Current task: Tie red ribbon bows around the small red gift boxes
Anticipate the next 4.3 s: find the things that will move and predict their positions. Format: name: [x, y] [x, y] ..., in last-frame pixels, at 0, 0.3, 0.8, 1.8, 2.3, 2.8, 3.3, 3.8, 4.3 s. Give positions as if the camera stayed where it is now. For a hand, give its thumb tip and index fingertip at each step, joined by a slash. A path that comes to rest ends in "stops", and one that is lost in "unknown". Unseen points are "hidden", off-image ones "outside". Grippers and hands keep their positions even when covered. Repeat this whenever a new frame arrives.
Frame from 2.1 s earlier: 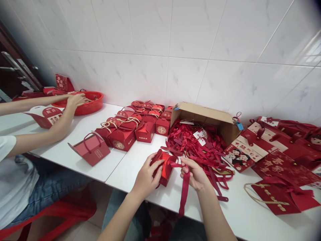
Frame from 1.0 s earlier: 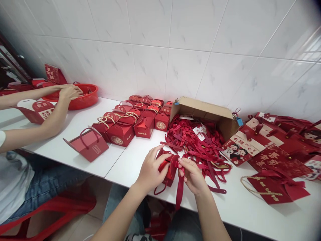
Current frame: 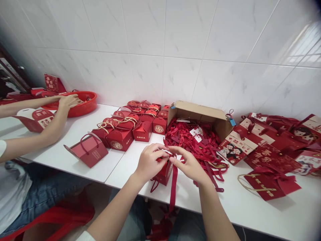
red satin ribbon: [175, 175] [172, 171] [175, 165] [171, 185] [174, 186] [168, 167] [165, 163] stops
left hand: [166, 155]/[168, 157] [157, 146]/[157, 147] [154, 162]/[154, 158] [149, 164]/[147, 160] [150, 167]/[149, 159] [145, 165]/[146, 156] [134, 167]/[132, 159] [149, 164]/[148, 171] [150, 160]/[140, 170]
right hand: [173, 158]/[169, 150] [172, 153]/[166, 149] [190, 151]/[187, 152] [158, 159]/[157, 165] [158, 159]/[158, 165] [165, 156]/[164, 156] [185, 176]/[184, 171] [183, 169]/[181, 178] [184, 164]/[188, 171]

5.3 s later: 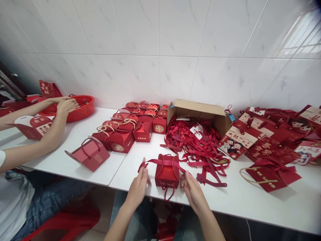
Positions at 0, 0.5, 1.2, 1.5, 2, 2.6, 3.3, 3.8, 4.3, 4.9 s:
red satin ribbon: [168, 163] [166, 162] [168, 163] [167, 164] [170, 132] [162, 148] [161, 146] [162, 146] [165, 162] [165, 164]
left hand: [147, 170]/[147, 163] [131, 154]/[132, 157] [156, 131]/[159, 132] [161, 133]/[162, 130] [166, 135]/[163, 130] [164, 140]/[162, 133] [158, 137]/[160, 135] [162, 138]/[164, 139] [128, 159]/[127, 156] [160, 165]/[154, 161]
right hand: [187, 171]/[182, 177] [201, 159]/[200, 157] [186, 132]/[180, 130] [183, 128]/[176, 127] [176, 129]/[171, 127] [173, 148]/[163, 148] [175, 148]/[164, 148] [174, 148]/[163, 146] [209, 161]/[205, 160] [173, 159]/[176, 160]

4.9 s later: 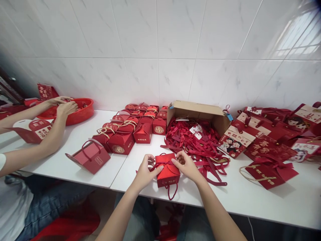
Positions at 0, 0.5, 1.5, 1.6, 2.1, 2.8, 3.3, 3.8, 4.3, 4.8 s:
small red gift box with gold lettering: [167, 170] [169, 175] [169, 175] [169, 175] [169, 175] [169, 175] [169, 179] [169, 180] [167, 180] [168, 183]
red satin ribbon: [166, 164] [170, 166] [172, 161] [171, 161] [167, 163] [170, 160] [168, 163] [171, 164] [172, 163] [173, 169]
left hand: [161, 166]/[155, 161] [164, 166]/[152, 169] [172, 158]/[170, 158] [168, 158]/[167, 155] [160, 165]/[154, 171] [167, 155]/[166, 157] [168, 165]/[167, 165] [168, 164]/[169, 166] [169, 164]/[170, 163] [171, 171]/[173, 170]
right hand: [174, 159]/[177, 160] [180, 163]/[187, 171] [172, 165]/[172, 162] [172, 165]/[172, 165] [172, 163]/[170, 162] [170, 163]/[171, 173] [173, 164]/[169, 160] [172, 166]/[171, 169] [172, 166]/[168, 169] [176, 175]/[171, 175]

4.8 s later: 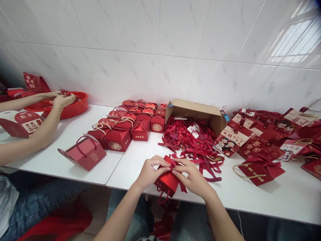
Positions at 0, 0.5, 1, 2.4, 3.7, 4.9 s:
small red gift box with gold lettering: [168, 179] [169, 179] [168, 180] [170, 176] [169, 177] [176, 176]
left hand: [170, 168]/[171, 167] [170, 168]/[171, 167] [170, 169]/[171, 168] [167, 166]/[163, 169] [172, 169]/[169, 166] [156, 169]/[156, 165]
right hand: [174, 173]/[169, 173] [180, 171]/[177, 167] [177, 166]/[170, 164] [182, 165]/[176, 162] [183, 162]/[187, 163] [178, 195]/[186, 158]

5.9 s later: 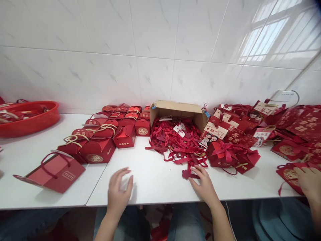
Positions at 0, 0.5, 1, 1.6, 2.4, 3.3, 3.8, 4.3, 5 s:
red gift box with open flaps and cord handles: [55, 173] hidden hidden [145, 174] [147, 171] stops
red satin ribbon: hidden hidden hidden hidden [186, 164] [188, 166] [158, 176] [157, 177] [155, 173]
dark red handle strap: [195, 176] [193, 176] [193, 174] [187, 160] hidden hidden [206, 192] stops
right hand: [192, 175]/[191, 167] [200, 179]/[199, 174] [200, 178]/[200, 175] [196, 163]/[196, 158] [182, 166]/[179, 165] [187, 162]/[183, 166] [156, 174]/[156, 188] [155, 174]/[156, 189] [154, 172]/[155, 186]

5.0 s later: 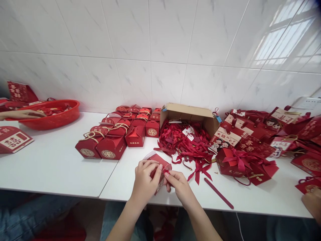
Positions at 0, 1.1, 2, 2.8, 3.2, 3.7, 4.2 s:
red gift box with open flaps and cord handles: [157, 170] [157, 170] [158, 170] [159, 174] [159, 174] [156, 176] [157, 179]
red satin ribbon: [166, 173] [166, 175] [168, 171] [181, 174] [175, 183] [168, 185] [168, 186]
left hand: [160, 167]/[163, 168] [165, 166]/[165, 175] [162, 166]/[163, 171] [158, 162]/[148, 153] [158, 165]/[151, 157] [157, 165]/[152, 160] [157, 168]/[153, 161]
right hand: [165, 172]/[165, 185] [165, 176]/[166, 188] [170, 172]/[169, 169] [196, 178]/[190, 178] [181, 159]/[177, 167] [158, 159]/[155, 163] [157, 160]/[154, 164]

